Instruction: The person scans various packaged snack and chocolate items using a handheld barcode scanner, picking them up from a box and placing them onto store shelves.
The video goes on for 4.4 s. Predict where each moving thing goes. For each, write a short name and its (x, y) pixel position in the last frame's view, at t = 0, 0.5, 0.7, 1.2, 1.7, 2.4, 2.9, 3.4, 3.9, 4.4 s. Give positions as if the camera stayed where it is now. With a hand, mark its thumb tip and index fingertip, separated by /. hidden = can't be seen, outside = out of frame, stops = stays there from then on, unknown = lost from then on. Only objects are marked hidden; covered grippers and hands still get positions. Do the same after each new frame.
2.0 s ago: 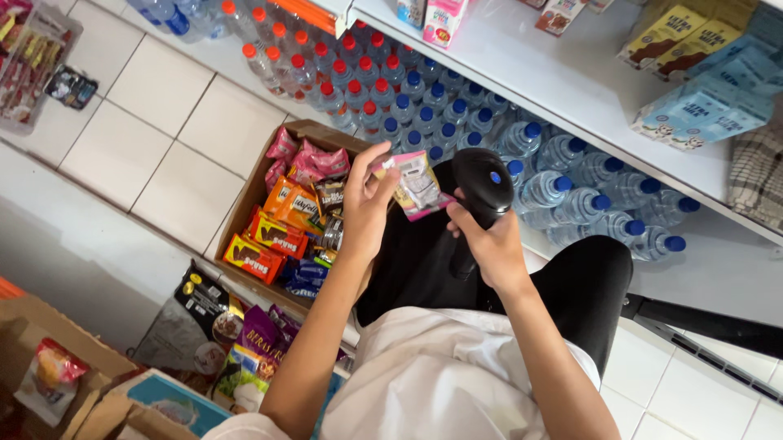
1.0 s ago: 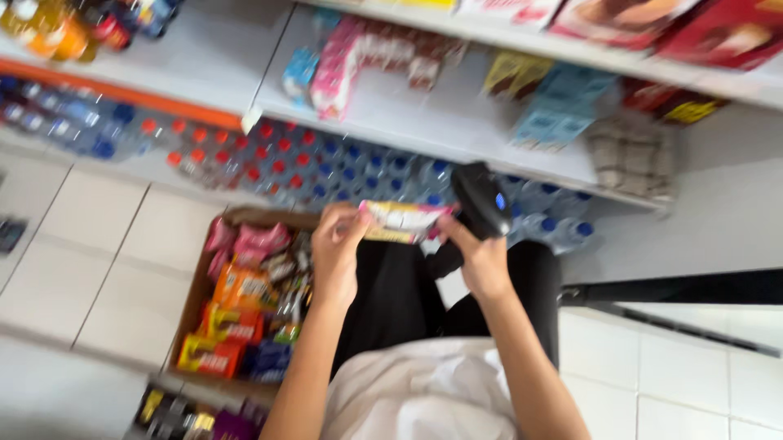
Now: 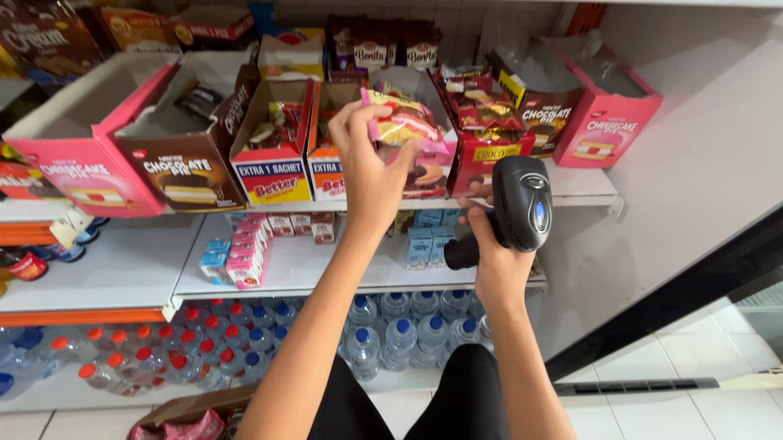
black handheld barcode scanner: (519, 205) (502, 211) (489, 206) (453, 202) (172, 425) outside outside (207, 423) (214, 415) (201, 433)
pink and yellow Choco Pie packet: (406, 123) (415, 115) (423, 112) (415, 101) stops
left hand: (415, 145)/(386, 115) (422, 131)/(399, 112) (416, 125)/(393, 97) (397, 123)/(404, 105) outside outside outside outside outside outside
right hand: (472, 212)/(487, 184) (465, 222)/(476, 197) (456, 219)/(464, 194) (422, 223)/(426, 204) outside/(177, 411) outside outside outside/(212, 439) outside/(216, 431) outside/(207, 437)

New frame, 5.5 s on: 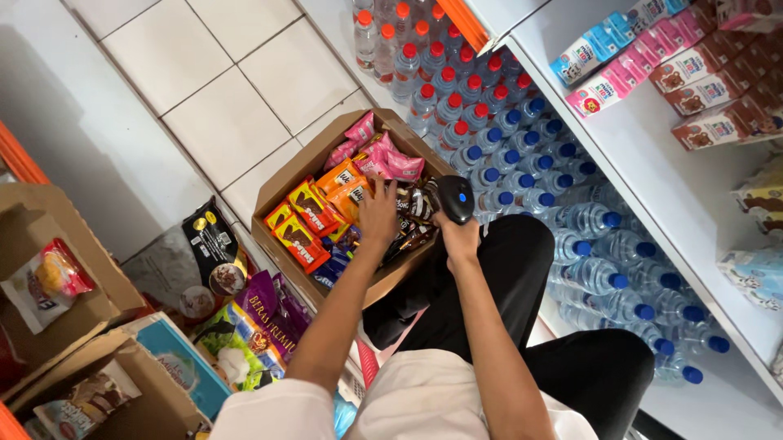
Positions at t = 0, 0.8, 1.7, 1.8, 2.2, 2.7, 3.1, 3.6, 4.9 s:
black handheld barcode scanner: (455, 199) (500, 237) (567, 273) (605, 249) (686, 234) outside outside (595, 172) (491, 207)
brown chocolate pie packet: (411, 202) (412, 205) (486, 211) (503, 218) (617, 232) outside outside hidden hidden
left hand: (389, 217)/(393, 184) (397, 197)/(431, 198) (482, 202)/(501, 208) (511, 226)/(505, 200) (620, 266)/(638, 181) outside unknown
right hand: (435, 217)/(439, 213) (498, 266)/(505, 239) (567, 300)/(581, 276) (574, 271)/(603, 240) (636, 235)/(660, 218) outside outside (560, 182)/(564, 170) (471, 213)/(469, 211)

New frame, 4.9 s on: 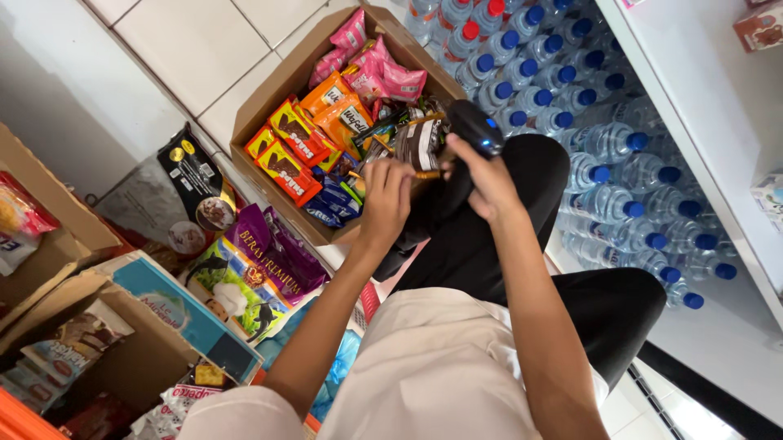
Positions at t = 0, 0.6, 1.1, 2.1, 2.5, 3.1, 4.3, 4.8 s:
black handheld barcode scanner: (473, 132) (483, 133) (492, 183) outside outside outside hidden hidden
brown chocolate pie packet: (418, 147) (428, 166) (424, 151) outside outside outside hidden hidden
left hand: (406, 174)/(408, 171) (431, 181)/(407, 115) (428, 170)/(421, 128) outside unknown
right hand: (450, 139)/(449, 138) (452, 157)/(459, 142) (515, 206)/(512, 182) outside outside outside unknown

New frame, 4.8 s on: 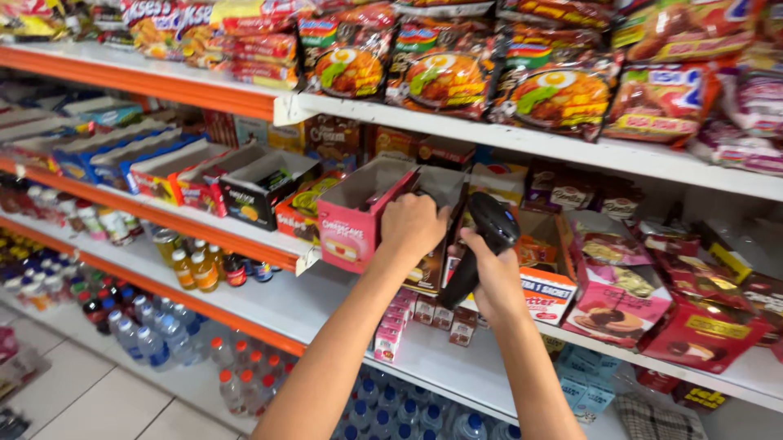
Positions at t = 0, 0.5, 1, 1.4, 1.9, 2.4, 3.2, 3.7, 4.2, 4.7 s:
black handheld barcode scanner: (489, 229) (401, 391) outside outside outside outside (439, 426) (511, 356) (498, 357) (445, 370)
brown chocolate pie packet: hidden hidden outside outside outside outside outside (399, 314) (434, 217) hidden
left hand: (447, 206)/(429, 213) (326, 422)/(329, 415) outside outside outside outside outside/(388, 422) (405, 336)/(408, 304) (441, 231)/(441, 209) (394, 309)/(401, 315)
right hand: (465, 232)/(468, 230) (381, 416)/(381, 400) outside outside outside outside outside/(412, 433) (469, 372)/(480, 359) (459, 373)/(469, 362) (419, 394)/(421, 384)

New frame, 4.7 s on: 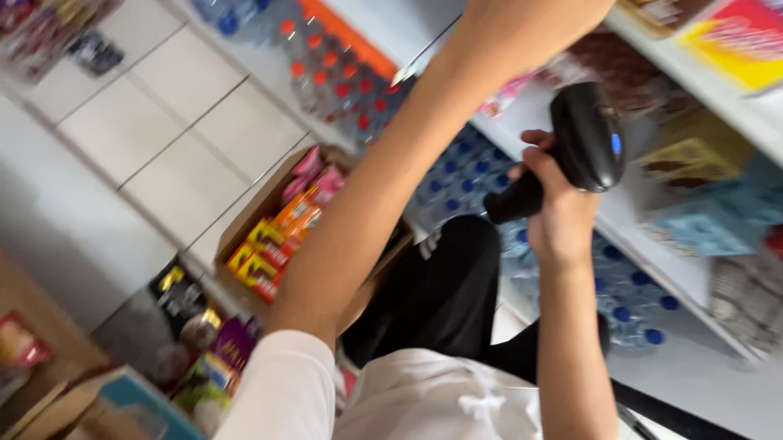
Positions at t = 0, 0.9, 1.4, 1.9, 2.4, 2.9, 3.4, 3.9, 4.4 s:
black handheld barcode scanner: (582, 142) (411, 236) (358, 253) (358, 249) (423, 205) (516, 187) outside outside (651, 81)
brown chocolate pie packet: hidden (374, 246) (345, 236) (349, 213) (380, 196) (469, 204) outside outside hidden
left hand: (551, 21)/(550, 38) (372, 256)/(364, 254) (332, 250)/(334, 244) (330, 229)/(330, 222) (354, 207)/(355, 204) (444, 201)/(451, 197) outside outside (537, 18)/(538, 14)
right hand: (527, 158)/(536, 147) (393, 249)/(396, 246) (362, 265)/(365, 247) (359, 260)/(362, 242) (406, 227)/(409, 220) (492, 198)/(491, 186) outside outside (590, 109)/(603, 85)

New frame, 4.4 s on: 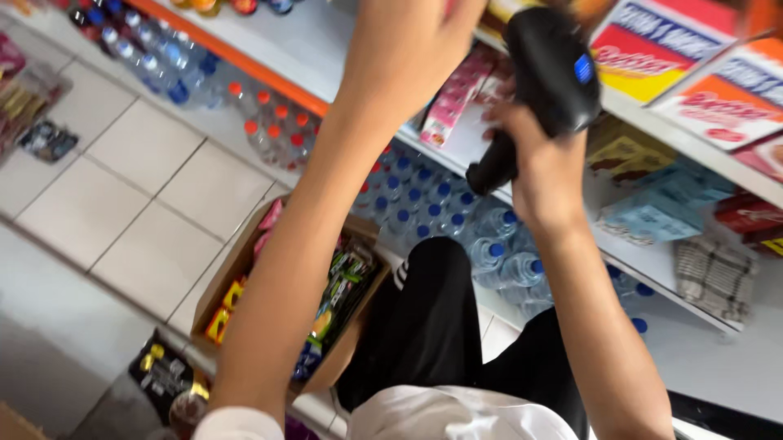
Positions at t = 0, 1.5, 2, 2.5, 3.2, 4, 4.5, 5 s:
black handheld barcode scanner: (548, 76) (318, 332) (339, 322) (361, 305) (378, 265) (596, 198) (594, 191) (501, 214)
brown chocolate pie packet: hidden (293, 320) (309, 311) (318, 316) (358, 307) outside outside hidden
left hand: (426, 36)/(426, 31) (307, 337)/(288, 319) (317, 333)/(300, 318) (322, 334)/(309, 322) (366, 321)/(348, 311) outside outside (452, 71)/(460, 56)
right hand: (501, 111)/(507, 86) (331, 344)/(325, 323) (358, 334)/(345, 312) (370, 322)/(362, 300) (377, 297)/(376, 277) (543, 202)/(552, 181) (547, 199)/(552, 185) (464, 230)/(467, 214)

